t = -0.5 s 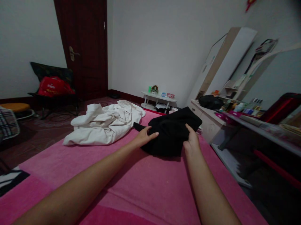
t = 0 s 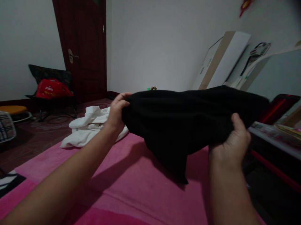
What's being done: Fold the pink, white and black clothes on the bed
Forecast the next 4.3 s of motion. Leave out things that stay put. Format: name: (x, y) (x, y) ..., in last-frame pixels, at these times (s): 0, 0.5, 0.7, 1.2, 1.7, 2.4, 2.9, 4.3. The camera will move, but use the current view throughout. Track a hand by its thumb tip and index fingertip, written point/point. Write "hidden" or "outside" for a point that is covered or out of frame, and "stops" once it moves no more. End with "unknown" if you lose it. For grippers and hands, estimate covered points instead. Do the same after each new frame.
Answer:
black long-sleeved top: (181, 124) (173, 148) (170, 151) (170, 149) (169, 147) (170, 141) (170, 145) (165, 174)
right hand: (232, 116)/(241, 110) (195, 115)/(199, 111) (184, 149)/(181, 142) (186, 192)/(167, 173) (181, 186)/(167, 174) (172, 160)/(162, 158) (175, 143)/(174, 141) outside/(189, 217)

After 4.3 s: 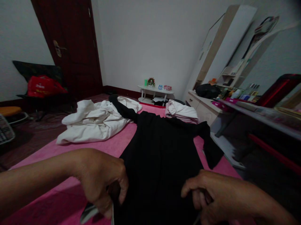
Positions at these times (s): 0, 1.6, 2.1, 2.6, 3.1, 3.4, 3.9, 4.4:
black long-sleeved top: (161, 162) (158, 152) (156, 150) (155, 158) (158, 163) stops
left hand: (107, 215)/(119, 219) (137, 113)/(137, 113) (141, 107)/(144, 105) (137, 121)/(140, 120) (132, 131)/(128, 131) (131, 131)/(129, 132) (130, 130)/(130, 128) (127, 146)/(132, 141)
right hand: (205, 220)/(185, 201) (183, 123)/(184, 124) (186, 116)/(188, 114) (181, 130)/(178, 126) (191, 141)/(192, 143) (191, 142)/(192, 143) (195, 144)/(196, 145) (196, 176)/(191, 159)

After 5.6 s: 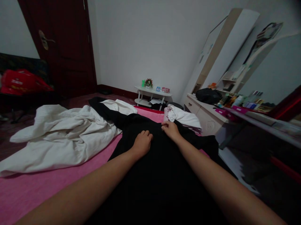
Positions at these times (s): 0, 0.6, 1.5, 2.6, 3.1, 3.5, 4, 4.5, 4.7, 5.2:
black long-sleeved top: (158, 169) (153, 161) (156, 171) (156, 171) (156, 171) (156, 171) (143, 175) (145, 173) (146, 174) (149, 174)
left hand: (150, 140)/(152, 141) (148, 141)/(151, 139) (151, 140)/(149, 132) (152, 142)/(150, 134) (151, 142)/(149, 134) (138, 153)/(136, 147) (111, 104)/(96, 103) (103, 115)/(95, 107) (104, 116)/(96, 108) unknown
right hand: (163, 128)/(161, 125) (145, 120)/(147, 120) (163, 135)/(167, 129) (165, 137)/(167, 131) (156, 141)/(155, 133) (149, 144)/(144, 138) (149, 143)/(144, 138) (149, 143)/(144, 138) (149, 143)/(144, 138) (149, 142)/(146, 136)

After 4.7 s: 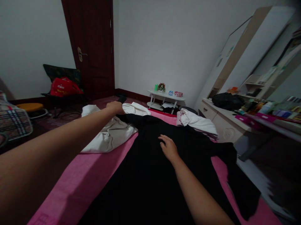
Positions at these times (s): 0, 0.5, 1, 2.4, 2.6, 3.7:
black long-sleeved top: (159, 170) (163, 170) (168, 169) (183, 179) (186, 177) (176, 169)
right hand: (162, 143)/(158, 138) (163, 142)/(160, 136) (227, 138)/(230, 135) (193, 127)/(192, 125) unknown

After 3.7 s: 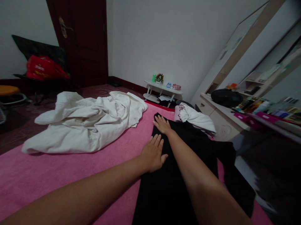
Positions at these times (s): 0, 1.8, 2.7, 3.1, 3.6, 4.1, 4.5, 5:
black long-sleeved top: (174, 172) hidden outside outside (191, 162) (180, 167) (178, 173) (178, 173)
left hand: (167, 155)/(163, 140) (169, 160)/(171, 150) (163, 143)/(166, 140) (165, 133)/(165, 129) (169, 122)/(166, 112) (167, 120)/(168, 118) (172, 126)/(167, 120) (167, 143)/(165, 133)

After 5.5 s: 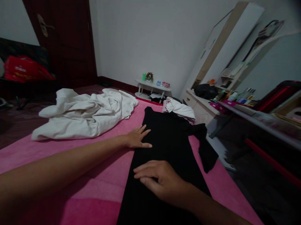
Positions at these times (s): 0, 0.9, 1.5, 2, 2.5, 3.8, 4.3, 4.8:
black long-sleeved top: (166, 155) (160, 152) (153, 151) (157, 152) (154, 150) (151, 146) (143, 142) (142, 145)
left hand: (151, 146)/(150, 130) (142, 142)/(146, 132) (136, 138)/(142, 131) (148, 142)/(150, 132) (147, 143)/(151, 136) (133, 78)/(133, 76) unknown
right hand: (143, 178)/(132, 175) (148, 111)/(150, 111) (155, 115)/(152, 112) (199, 140)/(202, 141) (197, 88)/(199, 83) (172, 147)/(169, 143) (152, 168)/(150, 152) (169, 174)/(152, 159)

